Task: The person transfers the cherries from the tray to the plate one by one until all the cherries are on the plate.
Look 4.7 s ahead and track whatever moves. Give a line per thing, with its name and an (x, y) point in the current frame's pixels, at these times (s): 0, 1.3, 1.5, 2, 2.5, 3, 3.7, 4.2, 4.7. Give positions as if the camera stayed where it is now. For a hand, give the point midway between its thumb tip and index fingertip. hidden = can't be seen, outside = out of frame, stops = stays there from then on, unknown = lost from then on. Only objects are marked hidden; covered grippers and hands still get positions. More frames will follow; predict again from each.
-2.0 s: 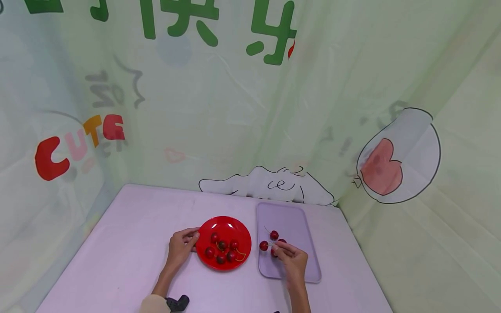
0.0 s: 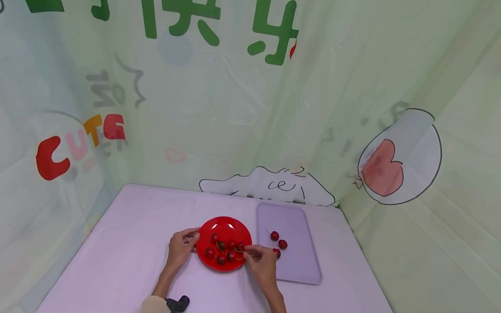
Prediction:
right hand: (256, 250) (254, 253) (255, 252) (262, 250) (275, 245) (286, 241) stops

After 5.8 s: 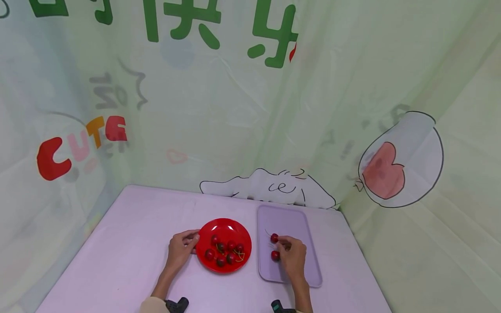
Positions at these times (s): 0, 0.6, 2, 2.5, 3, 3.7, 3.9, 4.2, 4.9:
red cherry: (282, 246) (282, 247) (278, 245) (271, 244) (267, 244) (260, 243) (259, 244) (257, 243) (254, 242)
right hand: (289, 240) (295, 240) (290, 237) (283, 236) (280, 235) (273, 235) (271, 235) (270, 235) (265, 233)

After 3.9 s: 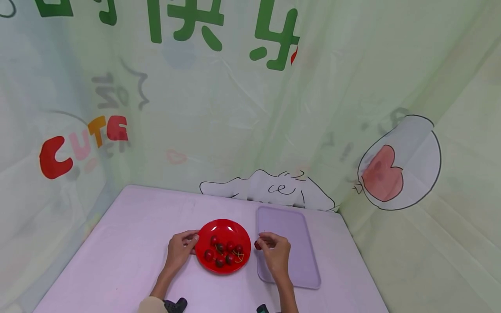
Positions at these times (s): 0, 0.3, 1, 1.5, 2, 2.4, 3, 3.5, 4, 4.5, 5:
red cherry: (258, 244) (257, 244) (254, 243) (250, 241) (244, 241) (243, 240) (239, 241) stops
right hand: (270, 236) (269, 236) (264, 234) (261, 233) (256, 233) (254, 232) (250, 234) (248, 236) (250, 236) (257, 236) (264, 236)

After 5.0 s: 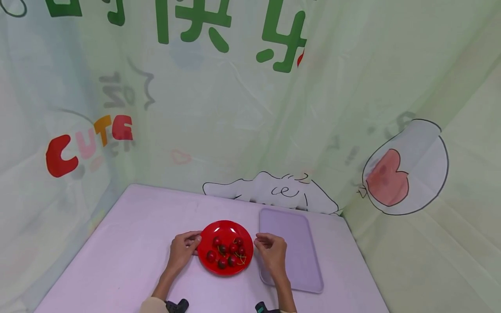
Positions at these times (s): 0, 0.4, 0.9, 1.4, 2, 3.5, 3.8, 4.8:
red cherry: (278, 260) (278, 260) (278, 260) hidden hidden (276, 264) (275, 266) (267, 261)
right hand: (267, 238) (275, 238) (280, 240) (281, 244) (281, 246) (283, 246) (286, 248) (291, 251)

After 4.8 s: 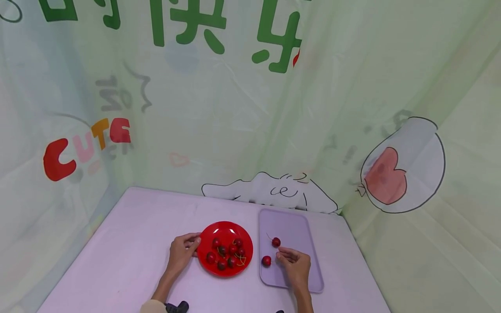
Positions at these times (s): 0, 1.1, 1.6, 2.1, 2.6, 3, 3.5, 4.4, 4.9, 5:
red cherry: (266, 261) (267, 258) (266, 256) (265, 254) (262, 250) (259, 249) (255, 247) (250, 244) stops
right hand: (290, 251) (291, 250) (291, 248) (289, 247) (287, 245) (284, 244) (280, 241) (274, 239) stops

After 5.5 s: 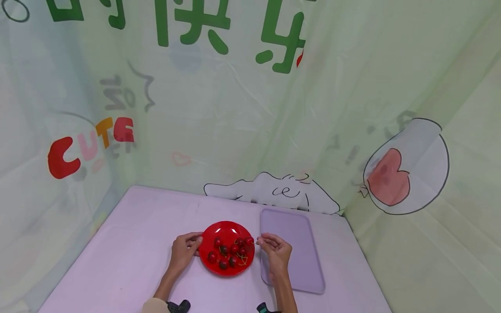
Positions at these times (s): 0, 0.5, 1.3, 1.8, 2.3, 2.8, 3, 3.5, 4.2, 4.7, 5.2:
red cherry: (249, 242) (246, 239) (240, 237) (237, 237) (233, 237) stops
right hand: (272, 236) (269, 232) (263, 229) (260, 228) (254, 228) (248, 232) (246, 234) (246, 236) (247, 238) (251, 236) (258, 233)

